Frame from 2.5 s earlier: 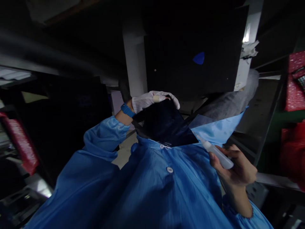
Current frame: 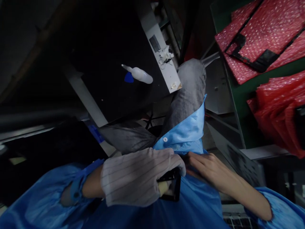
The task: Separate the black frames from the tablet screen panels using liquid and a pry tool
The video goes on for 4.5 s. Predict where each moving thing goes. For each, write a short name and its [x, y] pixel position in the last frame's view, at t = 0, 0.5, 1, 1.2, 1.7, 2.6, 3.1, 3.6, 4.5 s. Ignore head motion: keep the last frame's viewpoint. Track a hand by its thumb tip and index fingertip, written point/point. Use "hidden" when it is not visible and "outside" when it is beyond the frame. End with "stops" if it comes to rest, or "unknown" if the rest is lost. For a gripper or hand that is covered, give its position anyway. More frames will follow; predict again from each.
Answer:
black-framed tablet screen panel: [164, 181] [166, 179] [166, 177] [163, 168] [150, 148] [150, 148] [149, 148] [146, 164] [150, 175]
right hand: [185, 166]/[190, 171] [184, 162]/[192, 171] [185, 160]/[192, 169] [183, 159]/[189, 165] [178, 150]/[183, 156] [177, 150]/[182, 157] [176, 149]/[181, 156] [181, 157]/[183, 170] [180, 162]/[180, 167]

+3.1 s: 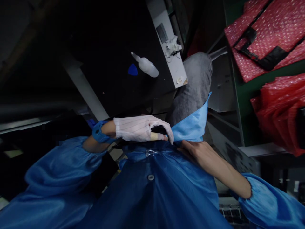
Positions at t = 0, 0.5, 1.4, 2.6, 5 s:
black-framed tablet screen panel: [152, 144] [149, 160] [153, 171] [157, 167] hidden
left hand: [167, 137]/[170, 145] [161, 160]/[170, 167] unknown
right hand: [179, 146]/[183, 153] [184, 153]/[185, 165] [183, 158]/[183, 163] [181, 156]/[184, 164] [149, 148]/[155, 145]

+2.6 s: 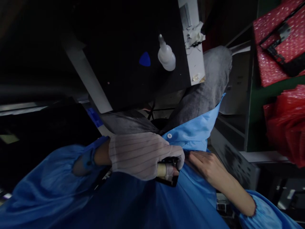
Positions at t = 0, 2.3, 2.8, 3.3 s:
right hand: [187, 159]/[188, 166] [155, 148]/[161, 145] [153, 148]/[163, 144] [157, 121]/[167, 99]

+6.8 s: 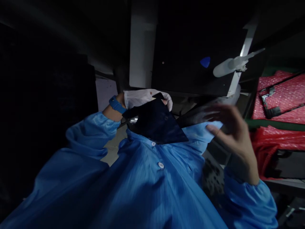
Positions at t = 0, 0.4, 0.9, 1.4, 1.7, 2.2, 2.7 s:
black-framed tablet screen panel: [161, 131] [166, 137] [177, 159] [173, 160] [174, 158] stops
right hand: [205, 122]/[211, 108] [195, 151]/[194, 154] [200, 162]/[196, 169] [197, 159]/[191, 164] [197, 157]/[191, 162] [196, 156]/[194, 164] [196, 156]/[195, 165]

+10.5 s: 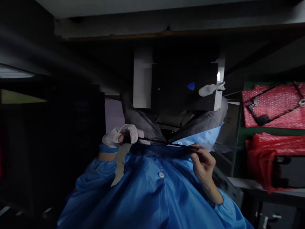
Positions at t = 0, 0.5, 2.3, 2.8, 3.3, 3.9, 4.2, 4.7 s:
translucent white squeeze bottle: [207, 90] [207, 90] [213, 111] [194, 152] [191, 152] [190, 154] [188, 155] [186, 156]
black-framed tablet screen panel: [160, 150] [162, 156] [158, 146] [157, 143] [157, 144] [157, 144] stops
left hand: [129, 137]/[143, 141] [163, 150]/[167, 150] [167, 134]/[171, 133] [162, 132]/[169, 130] [161, 134]/[165, 134] [159, 133]/[164, 133] [160, 133]/[165, 134] [157, 131]/[164, 127]
right hand: [191, 152]/[189, 151] [190, 153]/[185, 152] [206, 114]/[205, 107] [186, 151]/[190, 149] [184, 150]/[189, 150] [181, 150]/[186, 152] [181, 150]/[184, 151] [179, 150]/[183, 154]

